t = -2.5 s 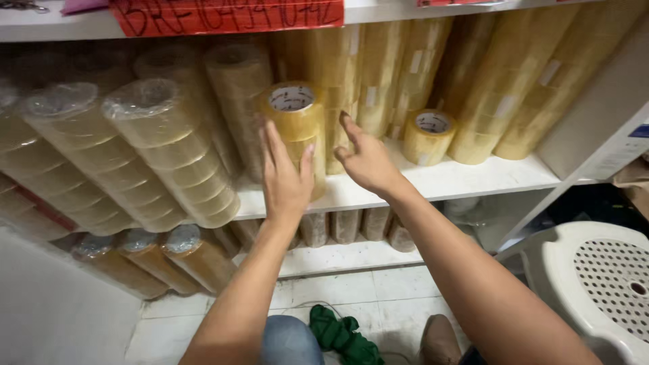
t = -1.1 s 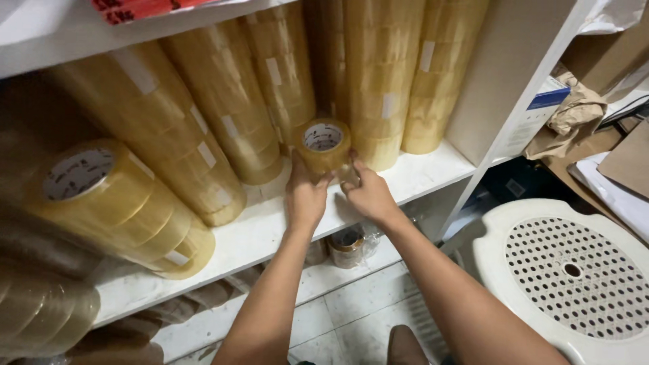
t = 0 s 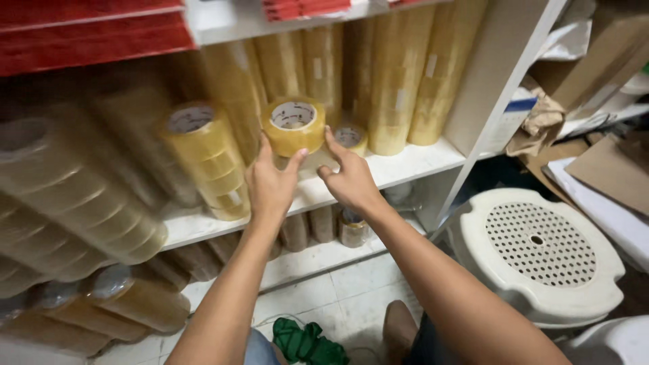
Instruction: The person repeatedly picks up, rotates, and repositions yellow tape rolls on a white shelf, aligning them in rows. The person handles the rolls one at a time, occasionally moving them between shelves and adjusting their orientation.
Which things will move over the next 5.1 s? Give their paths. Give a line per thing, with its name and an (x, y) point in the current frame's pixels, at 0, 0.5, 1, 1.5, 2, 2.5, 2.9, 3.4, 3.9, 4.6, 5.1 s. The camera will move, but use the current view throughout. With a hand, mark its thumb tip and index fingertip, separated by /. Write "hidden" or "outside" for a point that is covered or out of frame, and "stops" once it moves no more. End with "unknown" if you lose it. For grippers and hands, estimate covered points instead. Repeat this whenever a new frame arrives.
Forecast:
yellow tape roll: (294, 126) (204, 107) (181, 109) (180, 107) (185, 116) stops
yellow tape roll: (350, 140) (350, 140) (350, 140) (350, 140) (350, 140) (350, 140) (350, 140) (348, 142) (348, 141) (277, 123) (211, 98)
left hand: (303, 149)/(263, 131) (225, 137)/(167, 117) (196, 136)/(166, 137) (194, 136)/(164, 141) (194, 141)/(136, 124) (309, 182)/(303, 167) (341, 171)/(328, 159) (354, 155)/(333, 150) (350, 156)/(339, 167) (290, 155)/(241, 126) (230, 139)/(170, 106)
right hand: (320, 167)/(324, 127) (246, 163)/(247, 112) (210, 154)/(215, 113) (215, 154)/(218, 112) (233, 167)/(237, 127) (325, 175)/(330, 147) (363, 171)/(372, 153) (362, 165)/(367, 152) (360, 166)/(366, 149) (295, 152)/(309, 122) (263, 135)/(258, 90)

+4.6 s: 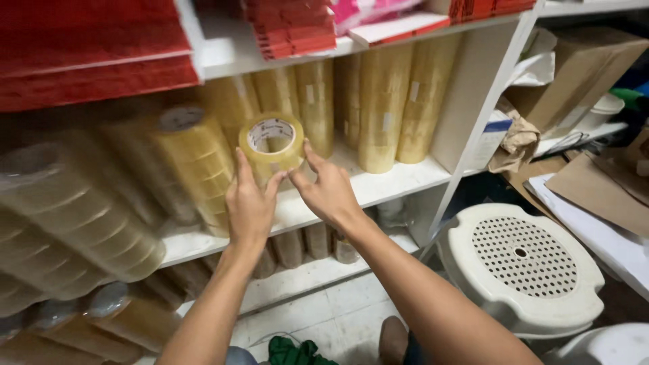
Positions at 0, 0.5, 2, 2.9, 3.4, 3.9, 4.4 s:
yellow tape roll: (272, 144) (216, 122) (178, 117) (173, 113) stops
left hand: (284, 173)/(239, 146) (228, 158)/(175, 129) (201, 154)/(160, 147) (244, 200)/(208, 180) (291, 233)/(289, 213) (288, 244)/(287, 233) (277, 267)/(276, 257)
right hand: (288, 170)/(301, 143) (259, 155)/(254, 115) (245, 187)/(244, 153) (318, 223)/(318, 200) (365, 207)/(365, 183) (379, 213)/(380, 192) (401, 220)/(399, 200)

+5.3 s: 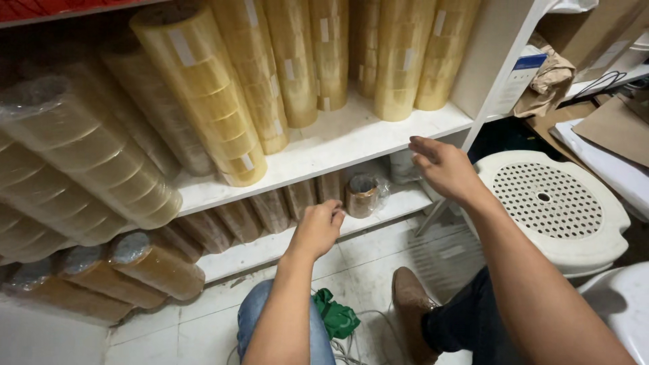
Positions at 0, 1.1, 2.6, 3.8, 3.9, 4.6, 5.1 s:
yellow tape roll: hidden outside (328, 100) (287, 152) (288, 152) (291, 154) (295, 150)
left hand: (340, 213)/(341, 204) (401, 17)/outside (335, 117)/(305, 115) (293, 173)/(270, 169) (294, 174)/(271, 170) (297, 181)/(276, 178) (312, 164)/(278, 156)
right hand: (416, 158)/(413, 139) (436, 4)/outside (354, 138)/(353, 97) (311, 181)/(309, 149) (311, 182)/(309, 149) (317, 187)/(313, 156) (331, 169)/(332, 137)

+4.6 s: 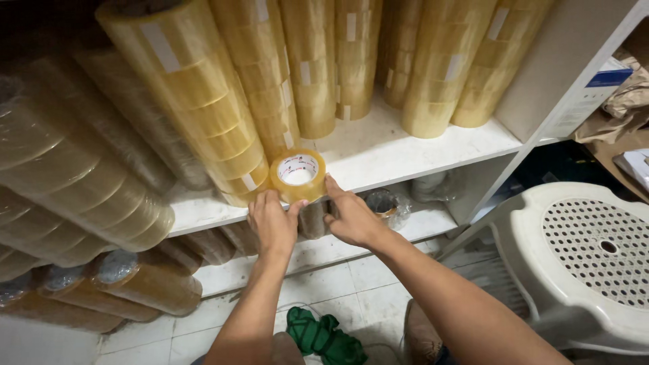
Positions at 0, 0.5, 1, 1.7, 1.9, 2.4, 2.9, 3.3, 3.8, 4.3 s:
yellow tape roll: (456, 12) (456, 12) (456, 12) outside outside (356, 91) (304, 155) (292, 159) stops
left hand: (304, 203)/(281, 198) (322, 189)/(282, 178) (422, 73)/(398, 54) (463, 9)/outside (464, 11)/outside (368, 117)/(321, 91) (308, 181)/(271, 159) (298, 186)/(263, 166) (299, 188)/(264, 168) (298, 192)/(266, 172)
right hand: (326, 217)/(325, 178) (345, 196)/(348, 156) (475, 53)/(481, 48) (487, 40)/outside (478, 48)/(483, 26) (386, 149)/(392, 90) (333, 204)/(334, 157) (320, 205)/(321, 160) stops

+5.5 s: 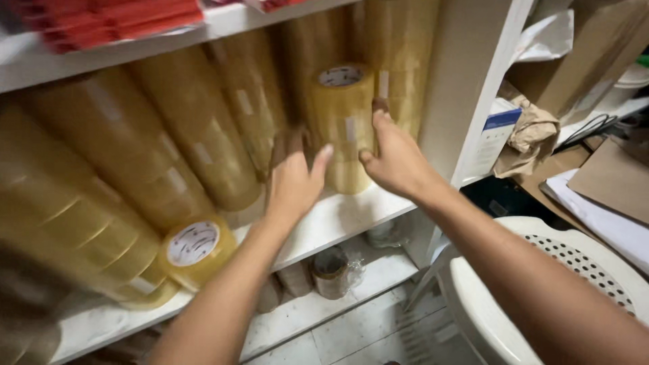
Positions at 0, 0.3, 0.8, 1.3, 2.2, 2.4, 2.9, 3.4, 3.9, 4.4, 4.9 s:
yellow tape roll: (341, 89) (342, 87) (338, 84) (277, 115) (176, 233) (178, 233) (180, 232) (179, 234) (183, 242) stops
left hand: (331, 148)/(308, 128) (353, 109)/(320, 90) (349, 105)/(312, 81) (285, 151)/(241, 125) (189, 268)/(131, 244) (192, 269)/(136, 245) (198, 266)/(138, 248) (195, 273)/(127, 260) (281, 236)/(270, 198) (362, 145)/(328, 118) (350, 135)/(319, 108)
right hand: (361, 154)/(375, 111) (366, 130)/(376, 123) (362, 132)/(369, 86) (307, 170)/(321, 120) (197, 289)/(209, 224) (199, 289)/(209, 224) (210, 284)/(212, 222) (217, 281)/(220, 218) (315, 193)/(326, 142) (365, 145)/(375, 133) (360, 149)/(365, 135)

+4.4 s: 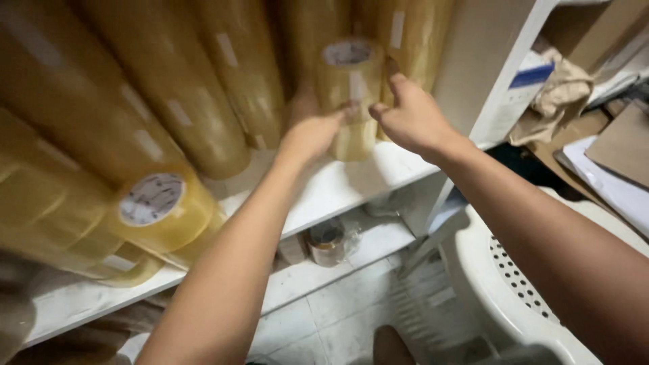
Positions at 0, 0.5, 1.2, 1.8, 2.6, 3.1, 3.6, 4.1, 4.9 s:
pale yellow tape roll: (349, 69) (347, 67) (244, 121) (133, 187) stops
pale yellow tape roll: (354, 113) (354, 113) (354, 113) (354, 113) (354, 113) (354, 113) (354, 113) (348, 92) (323, 93)
left hand: (368, 104)/(326, 71) (354, 92)/(317, 59) (253, 159)/(197, 123) (153, 236)/(83, 201) (163, 228)/(80, 210) (179, 243)/(121, 219) (322, 141)/(299, 113) (355, 111)/(322, 91) (333, 125)/(313, 141)
right hand: (371, 104)/(381, 90) (366, 110)/(371, 93) (287, 185)/(287, 110) (178, 263)/(178, 174) (171, 252)/(166, 167) (204, 235)/(210, 162) (343, 140)/(352, 92) (367, 129)/(371, 105) (353, 144)/(362, 100)

